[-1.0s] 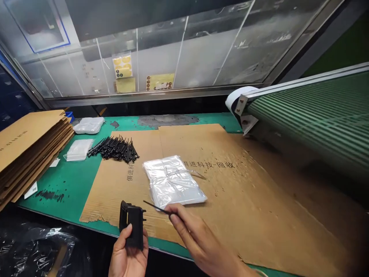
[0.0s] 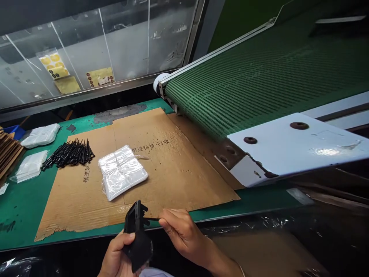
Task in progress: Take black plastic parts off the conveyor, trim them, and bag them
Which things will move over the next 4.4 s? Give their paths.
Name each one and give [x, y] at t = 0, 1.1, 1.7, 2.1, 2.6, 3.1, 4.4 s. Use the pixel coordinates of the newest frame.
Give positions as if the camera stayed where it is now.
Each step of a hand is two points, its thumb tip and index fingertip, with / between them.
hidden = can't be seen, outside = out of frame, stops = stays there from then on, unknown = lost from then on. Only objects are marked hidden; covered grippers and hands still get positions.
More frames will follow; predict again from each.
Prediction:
black plastic housing: [138, 235] [117, 244] [123, 260] [123, 276] [118, 268] [123, 246] [117, 248]
thin black plastic stick: [160, 220] [131, 262] [138, 222] [134, 248] [141, 248] [148, 249] [138, 265]
left hand: [137, 235]/[139, 233] [117, 229]/[118, 221] [119, 239]/[121, 223] [114, 257]/[119, 241] [110, 247]/[117, 232] [101, 224]/[106, 203] [112, 228]/[115, 214]
right hand: [160, 218]/[165, 234] [128, 261]/[139, 275] [139, 223]/[146, 240] [133, 247]/[143, 265] outside [132, 252]/[147, 259] [135, 263]/outside

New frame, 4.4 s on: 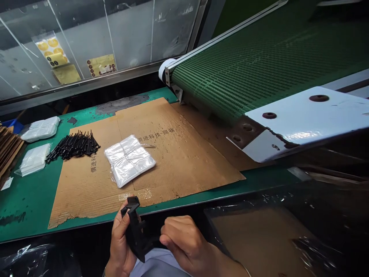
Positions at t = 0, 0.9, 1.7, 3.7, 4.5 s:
black plastic housing: [137, 229] [135, 245] [123, 230] [158, 183] [158, 183]
thin black plastic stick: [161, 241] [160, 216] [186, 171] hidden [189, 173]
clear plastic bag: hidden hidden hidden [131, 161] [139, 221]
left hand: [130, 211]/[129, 199] [136, 223]/[142, 211] [131, 217]/[133, 213] unknown
right hand: [161, 239]/[167, 252] [162, 215]/[169, 233] [188, 175]/[185, 170] [116, 150]/[124, 157] [144, 215]/[154, 214]

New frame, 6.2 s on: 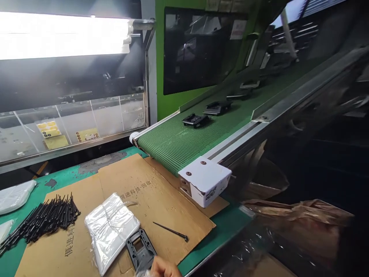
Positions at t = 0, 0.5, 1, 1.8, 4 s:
black plastic housing: [142, 250] [142, 250] [147, 251] [161, 264] outside

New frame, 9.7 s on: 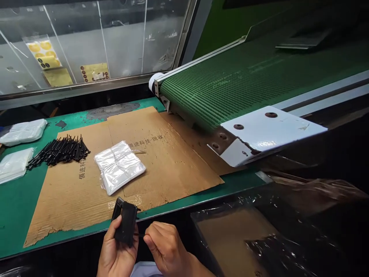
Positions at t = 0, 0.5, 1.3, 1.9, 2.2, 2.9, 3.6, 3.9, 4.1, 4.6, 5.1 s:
black plastic housing: [125, 222] [130, 228] [139, 245] [134, 243] [137, 250] [144, 275] [147, 249] [136, 237] [133, 247] [130, 251] [137, 258]
thin black plastic stick: [144, 235] [147, 220] [150, 245] [148, 261] [153, 232] [149, 247] [143, 257] [140, 261] [151, 243] [150, 273] [148, 236]
left hand: [123, 218]/[123, 214] [129, 225]/[129, 223] [139, 234]/[138, 214] [132, 228]/[129, 210] unknown
right hand: [146, 236]/[147, 247] [148, 225]/[151, 237] [149, 243]/[158, 254] [152, 258]/[158, 270] [153, 234]/[158, 248] [151, 252]/[161, 265] [152, 264]/[160, 261] [148, 272]/[146, 258] [156, 247]/[154, 257] outside [150, 237]/[157, 256]

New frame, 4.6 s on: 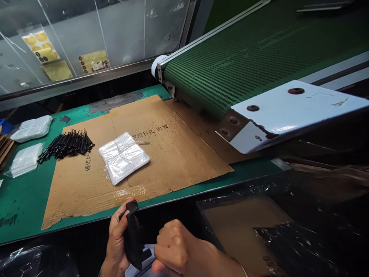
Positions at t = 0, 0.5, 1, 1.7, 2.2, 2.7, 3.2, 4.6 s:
black plastic housing: [133, 235] [142, 243] [140, 257] [116, 232] [132, 197] [129, 194] stops
thin black plastic stick: [153, 255] [152, 222] [150, 215] [171, 169] stops
clear plastic bag: hidden hidden hidden hidden hidden [121, 157] [128, 150] [128, 207]
left hand: [129, 212]/[131, 198] [133, 220]/[129, 197] [133, 227]/[150, 216] [131, 215]/[139, 209] [142, 218]/[150, 214] unknown
right hand: [158, 268]/[166, 263] [154, 224]/[161, 241] [153, 211]/[163, 226] [169, 175]/[168, 170] [147, 187]/[142, 180] [127, 170]/[125, 168] [122, 167]/[121, 160] [132, 198]/[144, 203]

